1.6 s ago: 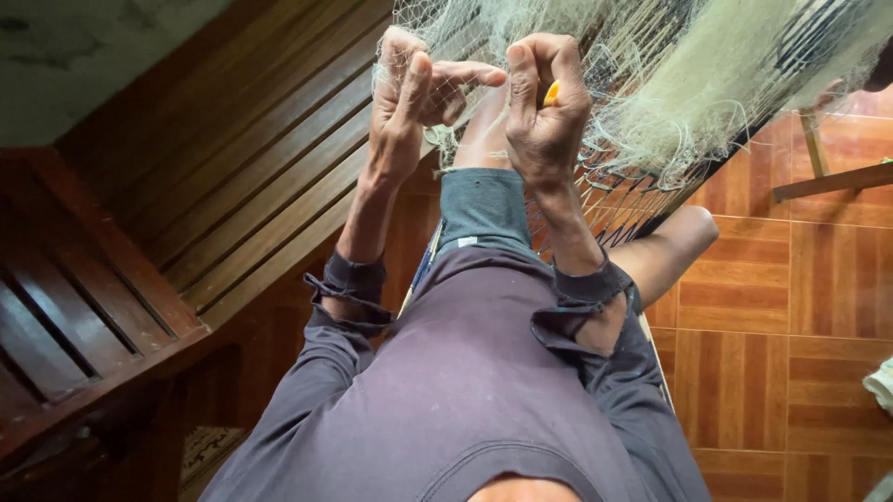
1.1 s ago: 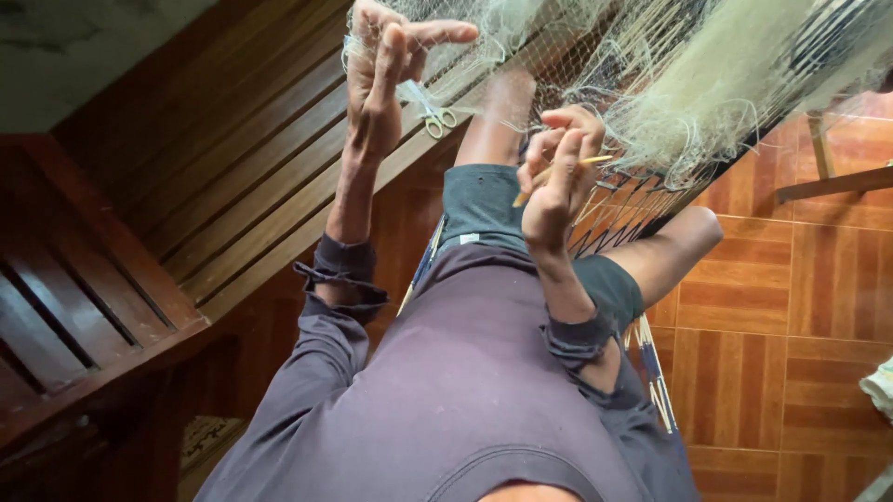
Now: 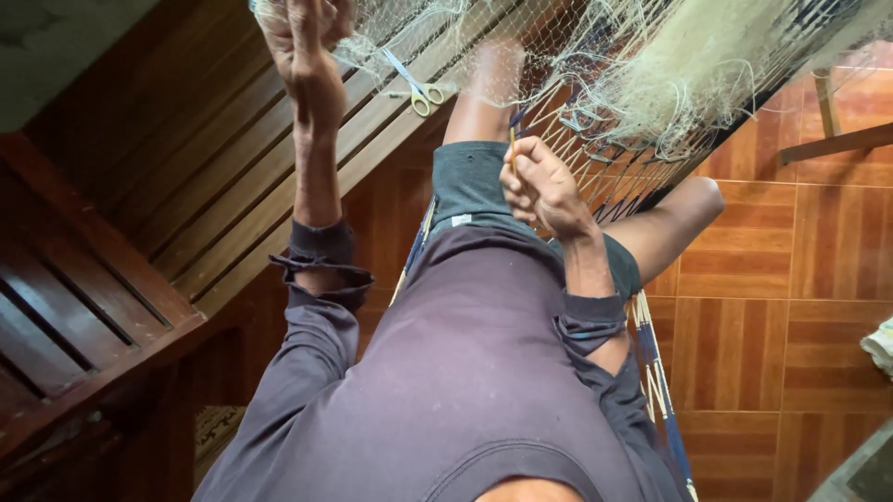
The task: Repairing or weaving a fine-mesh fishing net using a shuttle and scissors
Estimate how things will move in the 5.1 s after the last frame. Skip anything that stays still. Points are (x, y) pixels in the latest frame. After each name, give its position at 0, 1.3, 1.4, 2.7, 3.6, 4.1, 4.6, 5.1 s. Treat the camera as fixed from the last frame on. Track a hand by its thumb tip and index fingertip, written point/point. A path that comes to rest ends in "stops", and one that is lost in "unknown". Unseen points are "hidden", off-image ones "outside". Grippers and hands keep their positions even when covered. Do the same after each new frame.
orange netting shuttle: (515, 162) (487, 169) (488, 163) (590, 174) (592, 144) (548, 152) (546, 144) (529, 151)
left hand: (302, 2)/outside (279, 7)/outside (280, 9)/outside outside outside outside outside outside/(272, 11)
right hand: (517, 160)/(510, 164) (504, 166)/(496, 168) (505, 162)/(497, 163) (556, 140)/(550, 133) (585, 131)/(557, 135) (547, 143)/(530, 117) (552, 138)/(534, 127) (543, 147)/(533, 164)

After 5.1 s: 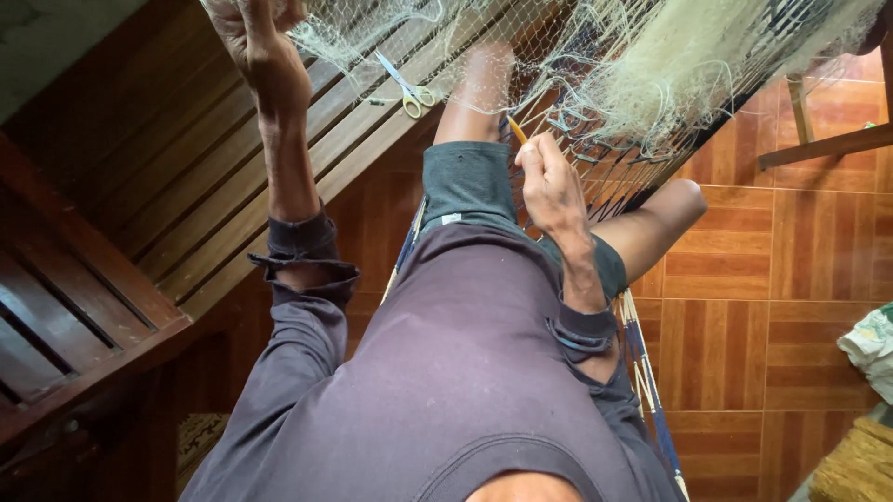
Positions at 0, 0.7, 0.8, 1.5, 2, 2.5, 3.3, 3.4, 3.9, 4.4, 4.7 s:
orange netting shuttle: (522, 137) (597, 123) (642, 125) (480, 181) (486, 187) (470, 178) (451, 152) (446, 149) (463, 171) stops
fine-mesh fishing net: (527, 35) (527, 31) (527, 31) (532, 45) (529, 41) (525, 38) (513, 28) (513, 27) outside outside outside
left hand: outside/(267, 11) outside outside (387, 15)/(424, 20) (366, 7)/(385, 38) (366, 3)/(377, 38) outside/(389, 7) outside/(392, 1) outside/(370, 16) outside/(381, 18) outside/(380, 11)
right hand: (532, 149)/(522, 165) (595, 136)/(563, 149) (631, 135)/(597, 138) (483, 178)/(471, 195) (486, 183)/(474, 199) (469, 169)/(463, 191) (470, 155)/(462, 142) (463, 154)/(456, 137) (471, 98)/(468, 100) (406, 107)/(414, 93) (409, 100)/(404, 76)

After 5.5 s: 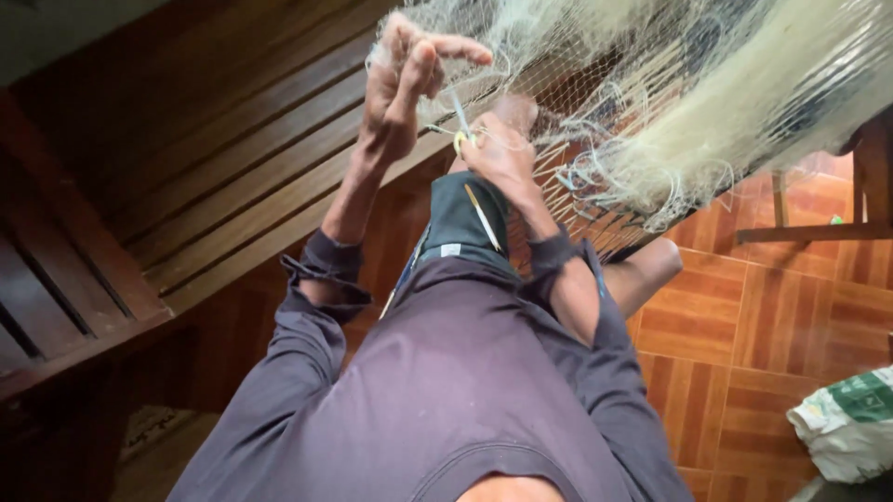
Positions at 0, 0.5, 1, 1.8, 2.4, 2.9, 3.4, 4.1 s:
yellow-handled scissors: (463, 127) (518, 216) (577, 226) (547, 129) (536, 134) stops
fine-mesh fishing net: (572, 59) (563, 70) (559, 77) (568, 79) (565, 81) (567, 79) (570, 83) (578, 77)
left hand: (429, 49)/(431, 69) (413, 34)/(450, 45) (410, 36)/(423, 62) (423, 61)/(454, 72) (426, 63)/(456, 72) (432, 64)/(454, 67) (441, 66)/(478, 74) (445, 69)/(480, 69)
right hand: (462, 140)/(472, 138) (515, 218)/(511, 212) (570, 245)/(571, 213) (550, 136)/(577, 98) (536, 134)/(565, 98) (536, 134)/(567, 97) (535, 133)/(566, 98) (528, 127)/(558, 87)

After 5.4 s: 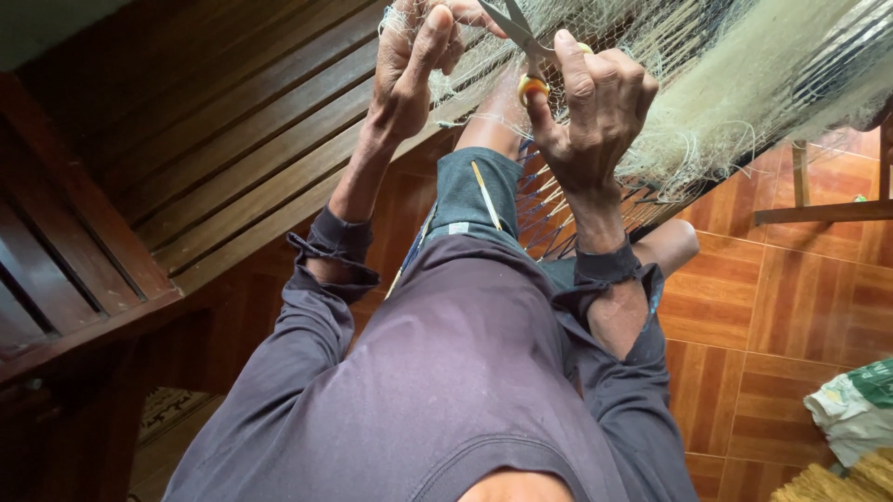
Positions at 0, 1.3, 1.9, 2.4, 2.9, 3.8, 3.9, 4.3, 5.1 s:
yellow-handled scissors: (530, 46) (526, 42) (532, 38) (531, 37) (519, 104) (408, 106) (417, 111) stops
fine-mesh fishing net: (583, 21) (588, 20) (595, 26) (595, 27) (567, 35) (548, 7) (549, 6) (546, 22) (549, 13)
left hand: (442, 14)/(473, 23) (441, 16)/(474, 24) (441, 18)/(471, 24) (444, 18)/(476, 25) outside/(460, 19) outside outside outside outside
right hand: (529, 82)/(564, 38) (524, 85)/(558, 32) (520, 83)/(558, 31) (523, 86)/(557, 30) (515, 132)/(546, 93) (421, 129)/(416, 130) (425, 132)/(419, 137) (460, 161)/(480, 154) (537, 89)/(556, 59)

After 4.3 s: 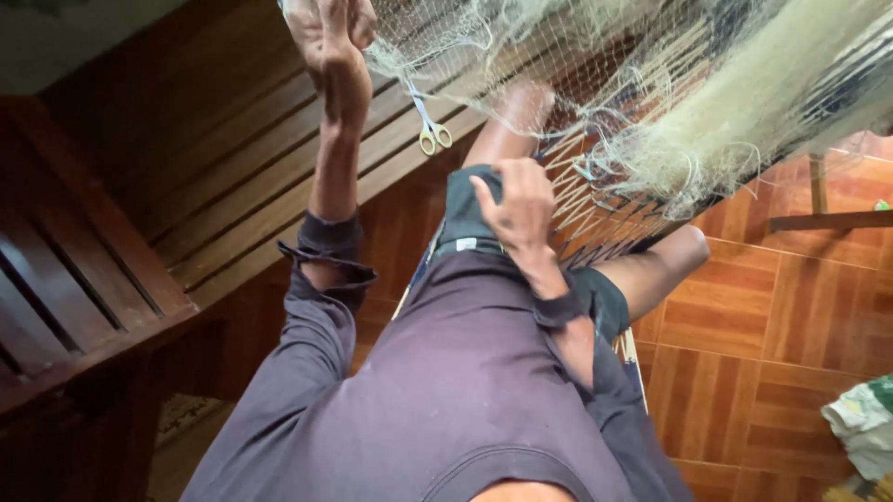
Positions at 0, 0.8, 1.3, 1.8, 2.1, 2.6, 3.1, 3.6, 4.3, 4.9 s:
fine-mesh fishing net: (558, 49) (562, 46) (496, 52) (537, 69) (550, 70) (555, 85) (550, 94) (533, 95) (525, 83) (559, 100)
left hand: outside (401, 6)/(417, 7) (389, 14)/(423, 41) (393, 19)/outside (406, 28)/outside (411, 37)/(441, 37) (397, 48)/(442, 51) (376, 58)/(435, 79) (413, 40)/(409, 87) (442, 67)/(479, 79)
right hand: (471, 179)/(492, 172) (550, 127)/(569, 95) (561, 26)/(567, 17) (656, 39)/(650, 41) (685, 48)/(654, 61) (694, 55)/(667, 46) (671, 49)/(645, 57) (645, 56)/(631, 67) (673, 61)/(642, 63) (690, 85)/(657, 90)

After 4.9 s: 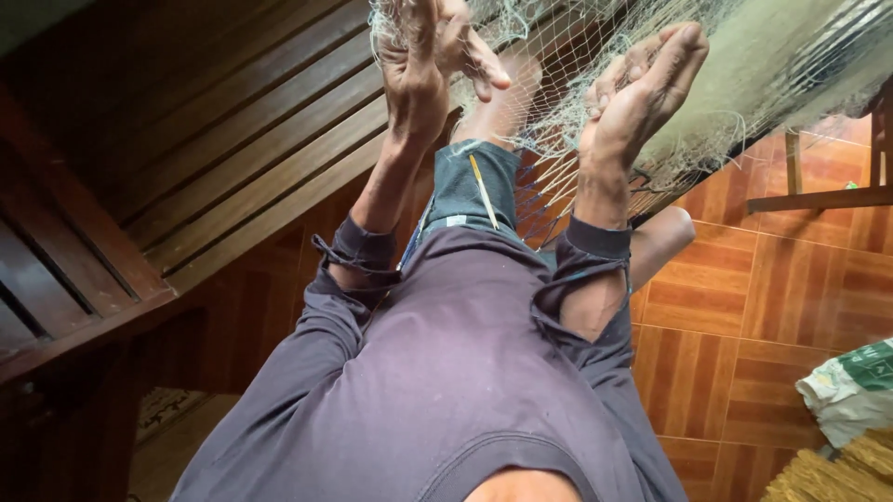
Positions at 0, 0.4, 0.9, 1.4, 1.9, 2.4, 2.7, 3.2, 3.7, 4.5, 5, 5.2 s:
yellow-handled scissors: (413, 101) (413, 101) (413, 101) (413, 101) (406, 97) (405, 106) (391, 123) (532, 191) (567, 126) (721, 76) (705, 94) (722, 93)
fine-mesh fishing net: (558, 53) (557, 51) (534, 51) (528, 29) (522, 5) (531, 11) (540, 14) (554, 39) (565, 64) (571, 72) (577, 67) (580, 65)
left hand: (439, 13)/(477, 29) (417, 10)/(483, 46) outside/(446, 34) unknown
right hand: (690, 36)/(655, 45) (673, 29)/(643, 44) (644, 157)/(656, 148) (411, 141)/(414, 124) (418, 105)/(420, 78) (422, 113)/(419, 103) (412, 148)/(413, 116) (523, 237)/(529, 191) (490, 173)/(506, 136) (492, 168)/(506, 130) stops

